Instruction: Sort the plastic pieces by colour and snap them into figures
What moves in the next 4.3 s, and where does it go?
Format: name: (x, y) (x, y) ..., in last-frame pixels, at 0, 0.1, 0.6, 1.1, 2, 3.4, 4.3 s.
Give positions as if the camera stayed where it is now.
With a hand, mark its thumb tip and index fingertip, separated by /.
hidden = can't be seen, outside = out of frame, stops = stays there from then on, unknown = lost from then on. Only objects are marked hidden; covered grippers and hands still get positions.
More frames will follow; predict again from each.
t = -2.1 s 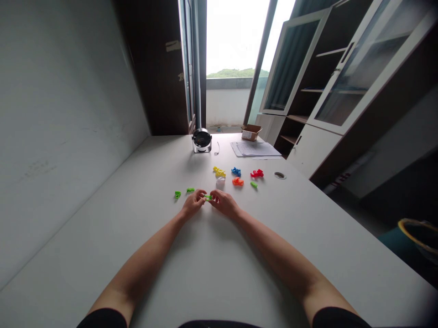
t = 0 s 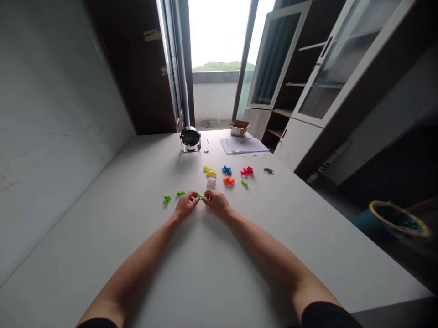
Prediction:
green plastic piece: (201, 197) (200, 198) (200, 197) (200, 199) (253, 182) stops
green plastic piece: (181, 193) (181, 193) (181, 193) (181, 193) (183, 194) (184, 196) (196, 200)
left hand: (199, 199)/(199, 197) (198, 199)/(199, 197) (199, 198)/(198, 195) (199, 198)/(199, 194) (184, 197)/(187, 192) (181, 199)/(188, 194) (193, 202)/(195, 201)
right hand: (203, 200)/(206, 199) (203, 200)/(206, 199) (203, 202)/(204, 198) (203, 202)/(203, 198) (254, 184)/(257, 183) (250, 183)/(254, 180) (203, 206)/(200, 198)

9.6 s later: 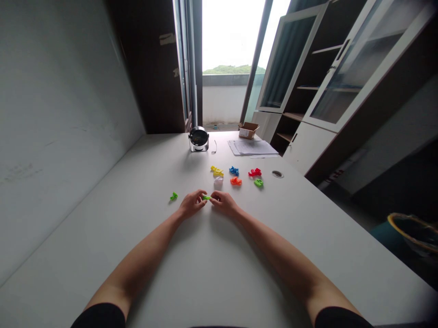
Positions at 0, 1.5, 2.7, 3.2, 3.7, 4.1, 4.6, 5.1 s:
green plastic piece: (207, 197) (208, 196) (209, 196) (209, 195) (232, 179) (259, 179) stops
right hand: (210, 200)/(212, 202) (211, 196)/(213, 200) (209, 200)/(213, 202) (212, 197)/(211, 198) (234, 181)/(234, 180) (263, 181)/(264, 181) (262, 183)/(262, 182) (260, 183)/(259, 180)

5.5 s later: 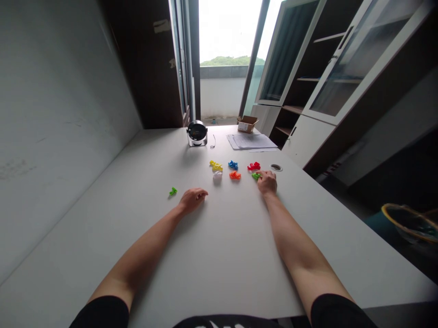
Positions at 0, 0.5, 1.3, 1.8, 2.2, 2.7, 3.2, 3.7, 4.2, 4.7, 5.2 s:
green plastic piece: (172, 191) (172, 191) (172, 191) (175, 191) (177, 188) (189, 186) (201, 192) (202, 195) (204, 191) stops
left hand: (203, 196)/(208, 196) (203, 196)/(208, 197) (194, 185)/(197, 186) (178, 184)/(173, 177) (179, 194)/(179, 190) (192, 185)/(192, 183) (201, 191)/(198, 193) (201, 190)/(202, 196) (202, 191)/(203, 193) stops
right hand: (262, 177)/(257, 174) (261, 176)/(258, 172) (255, 176)/(255, 172) (259, 173)/(257, 171) (240, 170)/(236, 169) (203, 198)/(200, 199) (204, 196)/(204, 195) (203, 196)/(204, 196) (208, 194)/(206, 194) stops

